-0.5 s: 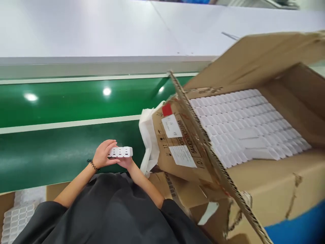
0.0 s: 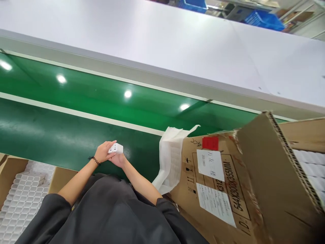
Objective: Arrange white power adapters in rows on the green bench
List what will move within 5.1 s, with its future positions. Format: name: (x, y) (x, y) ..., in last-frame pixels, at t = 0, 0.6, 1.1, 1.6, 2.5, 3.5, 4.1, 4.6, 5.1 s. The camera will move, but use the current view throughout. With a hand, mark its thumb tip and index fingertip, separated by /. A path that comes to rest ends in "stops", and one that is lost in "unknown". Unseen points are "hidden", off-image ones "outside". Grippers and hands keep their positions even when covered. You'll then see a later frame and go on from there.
row of white power adapters: (115, 148) (107, 136) (99, 123) (97, 122) hidden hidden (92, 119) stops
row of white power adapters: hidden hidden hidden hidden hidden outside (218, 191) (137, 161) (118, 142)
left hand: (116, 152)/(115, 141) (107, 138)/(104, 133) (101, 127)/(101, 121) (97, 125)/(98, 119) (137, 160)/(140, 150) (139, 161)/(143, 158) (151, 161)/(152, 153) (138, 169)/(143, 154) (119, 147)/(119, 138)
right hand: (115, 146)/(109, 147) (117, 142)/(116, 139) (118, 150)/(118, 142) (104, 128)/(102, 121) outside outside unknown

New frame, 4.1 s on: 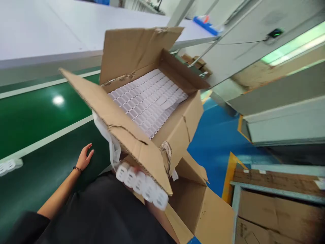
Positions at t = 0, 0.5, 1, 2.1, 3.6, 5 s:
row of white power adapters: (127, 134) (76, 166) (54, 166) (35, 159) stops
left hand: (92, 152)/(91, 145) (78, 173)/(74, 157) (58, 169)/(53, 162) (38, 163)/(32, 154) (90, 156)/(90, 149) (89, 162)/(89, 151)

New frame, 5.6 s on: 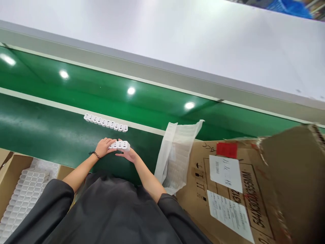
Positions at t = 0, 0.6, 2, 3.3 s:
row of white power adapters: (118, 145) (98, 130) (95, 125) (97, 124)
left hand: (116, 149)/(116, 140) (99, 132)/(99, 126) (97, 130)/(87, 123) (88, 132)/(84, 128)
right hand: (123, 145)/(119, 141) (122, 145)/(122, 141) (118, 144)/(117, 137) (100, 152)/(101, 145)

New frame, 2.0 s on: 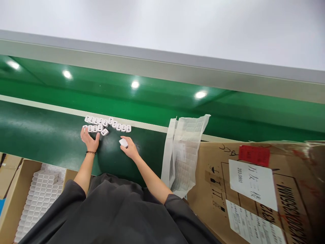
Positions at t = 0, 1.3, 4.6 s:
left hand: (99, 133)/(88, 127) (90, 136)/(85, 131) (156, 219)/(156, 213)
right hand: (121, 146)/(120, 138) (103, 156)/(103, 149) (153, 224)/(157, 233)

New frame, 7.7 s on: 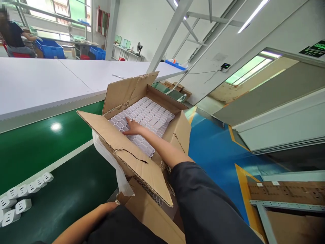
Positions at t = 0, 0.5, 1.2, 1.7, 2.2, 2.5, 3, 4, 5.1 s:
row of white power adapters: hidden hidden (86, 190) (61, 215) (55, 198) (54, 197) (53, 196) (44, 196) (42, 195)

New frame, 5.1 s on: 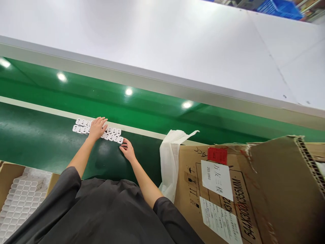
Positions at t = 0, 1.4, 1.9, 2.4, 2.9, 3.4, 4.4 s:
row of white power adapters: hidden hidden hidden (160, 195) (129, 170) (110, 156) (80, 141)
left hand: (107, 126)/(108, 123) (125, 152)/(126, 146) (132, 155)/(132, 149) (152, 174)/(154, 168) (129, 178)/(130, 162) (109, 160)/(109, 150) (81, 146)/(65, 141)
right hand: (120, 147)/(122, 138) (305, 204)/outside unknown

